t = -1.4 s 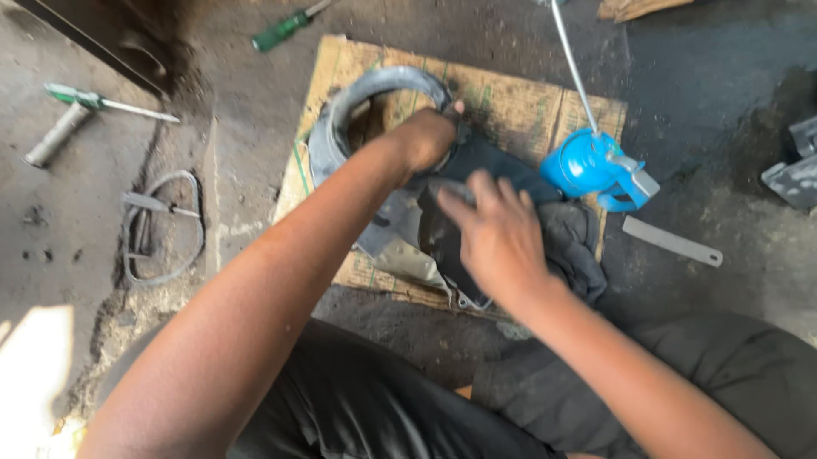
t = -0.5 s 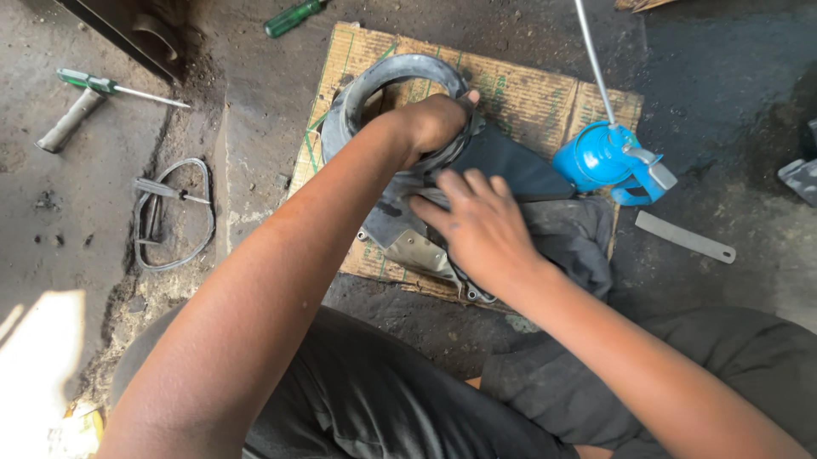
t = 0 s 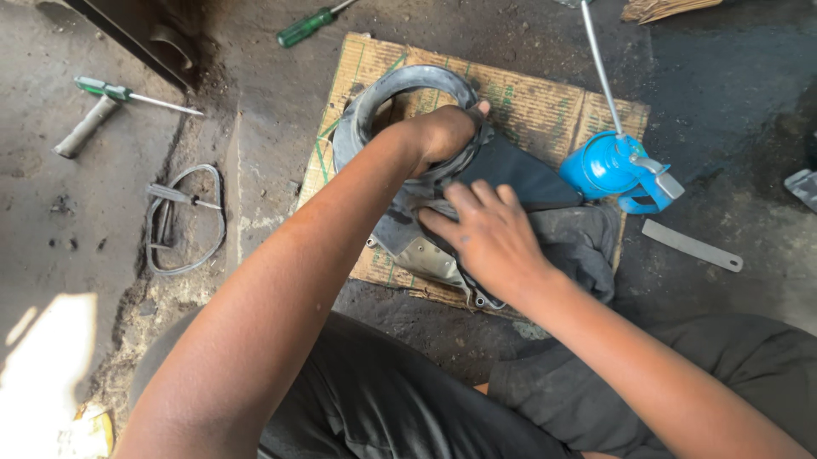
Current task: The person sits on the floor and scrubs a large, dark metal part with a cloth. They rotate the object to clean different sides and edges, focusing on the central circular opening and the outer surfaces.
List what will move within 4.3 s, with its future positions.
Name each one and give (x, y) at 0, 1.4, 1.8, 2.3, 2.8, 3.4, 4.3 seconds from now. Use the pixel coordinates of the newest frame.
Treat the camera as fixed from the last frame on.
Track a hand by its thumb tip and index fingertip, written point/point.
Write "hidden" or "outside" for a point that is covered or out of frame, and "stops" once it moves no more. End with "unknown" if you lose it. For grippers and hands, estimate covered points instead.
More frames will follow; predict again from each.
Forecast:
black metal engine cover with round opening: (460, 181) (450, 194) (451, 194) (451, 193) (451, 190) (444, 193) (423, 179)
grey cloth rag: (564, 245) (580, 234) (569, 252) (577, 246) (574, 252) (591, 242) (545, 255)
left hand: (485, 106)/(465, 121) (487, 111)/(474, 138) (477, 107)/(461, 126) (478, 111)/(462, 130) (481, 107)/(463, 122) (479, 105)/(459, 123) (500, 133)/(470, 136)
right hand: (461, 225)/(423, 209) (506, 212)/(483, 179) (473, 236)/(460, 199) (481, 218)/(473, 175) (468, 231)/(462, 187) (495, 203)/(479, 170) (515, 217)/(483, 186)

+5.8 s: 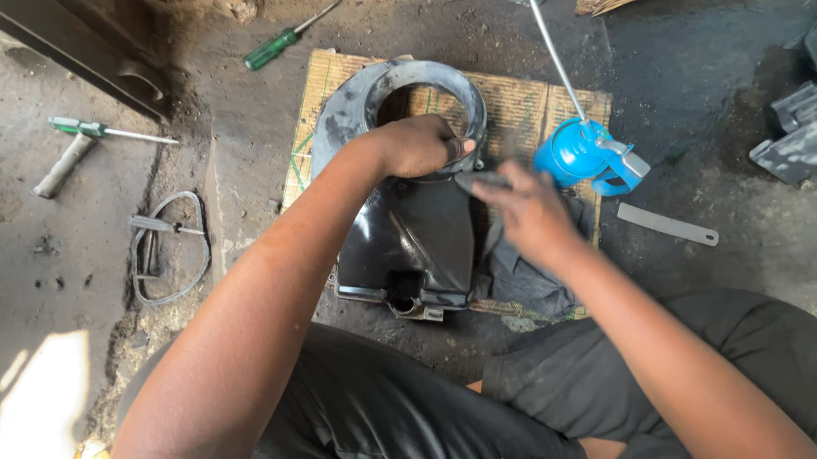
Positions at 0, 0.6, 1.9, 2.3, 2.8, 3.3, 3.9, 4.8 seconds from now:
black metal engine cover with round opening: (406, 191) (420, 180) (342, 114) (396, 75) (412, 98) (405, 82) (407, 77) (398, 89)
grey cloth rag: (523, 255) (540, 274) (489, 299) (497, 293) (500, 281) (484, 268) (491, 259) (461, 256)
left hand: (476, 145)/(450, 149) (469, 113)/(444, 131) (241, 105)/(286, 82) (265, 130)/(300, 103) (280, 151)/(321, 117) (279, 161)/(317, 135) (278, 168)/(319, 143) (294, 172)/(319, 143)
right hand: (503, 207)/(467, 190) (528, 204)/(495, 177) (523, 255)/(507, 216) (517, 248)/(492, 221) (530, 241)/(499, 216) (516, 241)/(484, 206) (530, 247)/(494, 206) (473, 213)/(484, 148)

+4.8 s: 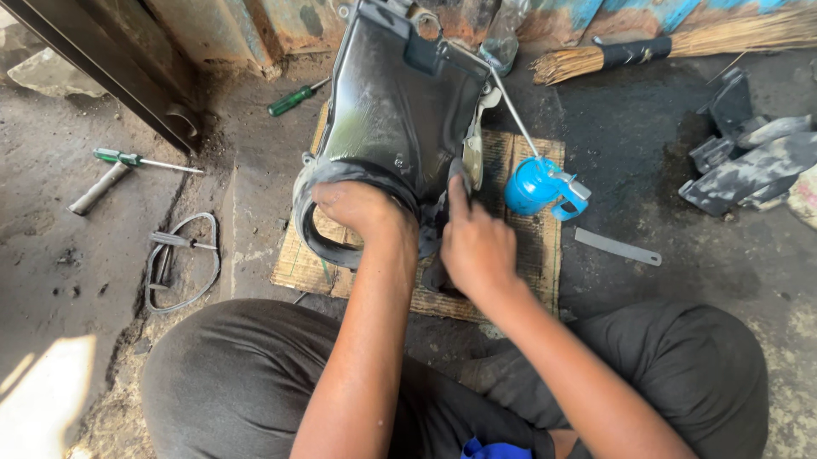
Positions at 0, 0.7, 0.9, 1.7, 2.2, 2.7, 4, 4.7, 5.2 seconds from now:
black metal engine cover with round opening: (396, 134) (405, 149) (402, 146) (406, 192) (405, 191) (406, 189) (406, 193) (404, 199) (403, 199)
grey cloth rag: (442, 261) (445, 265) (449, 271) (445, 274) (480, 274) (454, 287) (472, 268) (469, 284) (447, 290)
left hand: (314, 188)/(333, 172) (317, 181)/(342, 169) (322, 177)/(348, 168) (338, 172)/(359, 182) (334, 174)/(353, 181) (337, 176)/(353, 184) (339, 174)/(353, 181) (339, 183)/(359, 183) (345, 186)/(363, 188)
right hand: (452, 227)/(459, 176) (465, 265)/(439, 227) (473, 235)/(450, 197) (458, 270)/(446, 222) (455, 309)/(432, 269) (463, 260)/(455, 217) (457, 199)/(452, 176) (426, 226)/(430, 189) (421, 267)/(429, 228)

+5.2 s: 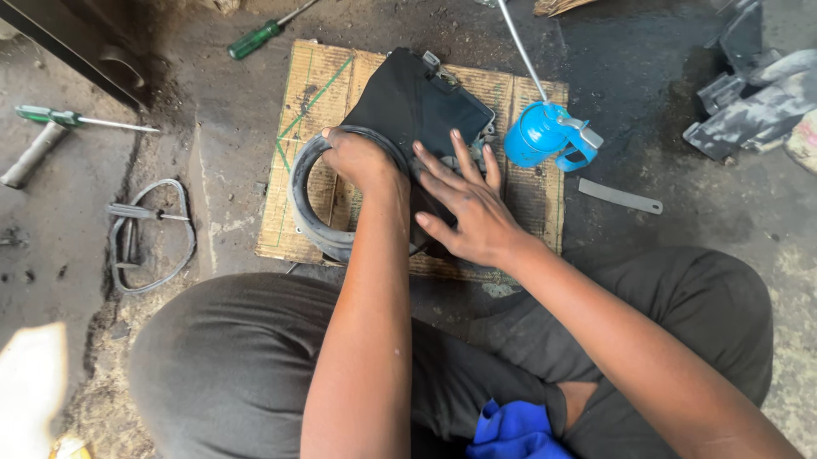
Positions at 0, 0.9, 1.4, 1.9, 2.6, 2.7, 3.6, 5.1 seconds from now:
grey cloth rag: (447, 242) (455, 219) (454, 226) (449, 228) (450, 219) (474, 230) (470, 198) (474, 219)
left hand: (326, 134)/(347, 136) (337, 113)/(349, 125) (348, 114)/(357, 125) (347, 111)/(347, 119) (346, 121)/(357, 122) (345, 118)/(352, 116) (350, 121)/(363, 116) (347, 109)/(353, 126)
right hand: (420, 220)/(424, 178) (475, 199)/(479, 165) (473, 207)/(465, 155) (472, 229)/(457, 176) (458, 233)/(441, 189) (438, 275)/(424, 237) (433, 136)/(380, 122) (492, 257)/(464, 221)

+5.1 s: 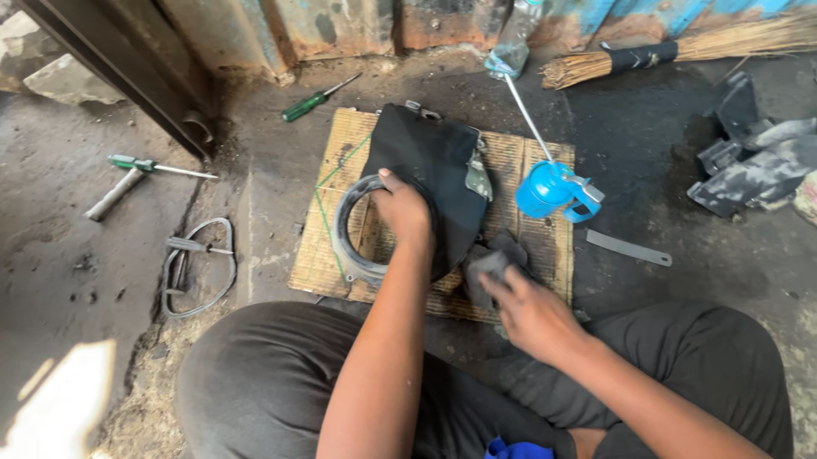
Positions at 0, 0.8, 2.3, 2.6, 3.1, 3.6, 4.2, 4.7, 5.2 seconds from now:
left hand: (383, 169)/(387, 183) (396, 166)/(393, 187) (396, 163)/(394, 182) (399, 164)/(397, 183) (400, 163)/(399, 182) (400, 162)/(397, 181) stops
right hand: (508, 307)/(482, 271) (501, 258)/(492, 234) (512, 266)/(508, 231) (506, 242)/(501, 212) (523, 254)/(503, 221) (510, 249)/(504, 223) (517, 253)/(509, 221) (515, 266)/(505, 220) (499, 272)/(478, 225)

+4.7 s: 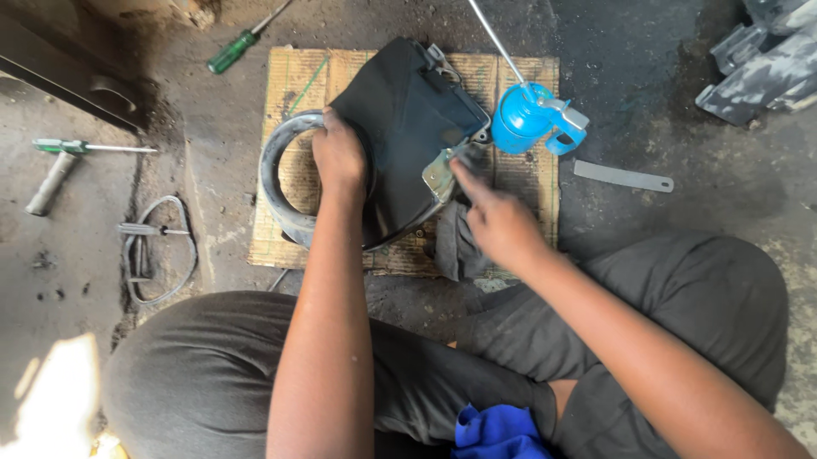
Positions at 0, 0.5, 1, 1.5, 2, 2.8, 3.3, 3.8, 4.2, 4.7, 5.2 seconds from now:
grey cloth rag: (460, 229) (455, 231) (471, 210) (489, 186) (500, 177) (502, 178) (494, 180) (505, 179) (547, 99) (517, 165) (480, 208)
left hand: (323, 106)/(337, 126) (321, 100)/(336, 118) (323, 94)/(333, 119) (497, 121)/(483, 108) (498, 87)/(496, 100) (504, 103)/(535, 45) (531, 121)/(518, 118) (499, 86)/(490, 87) (526, 119)/(524, 103) (555, 203)/(552, 190) (356, 168)/(325, 195)
right hand: (477, 210)/(461, 158) (459, 220)/(428, 169) (485, 155)/(472, 137) (504, 144)/(552, 62) (546, 130)/(535, 110) (529, 153)/(501, 142) (544, 119)/(521, 117) (536, 145)/(509, 128) (559, 97)/(538, 65) (546, 135)/(532, 129) (480, 145)/(475, 126)

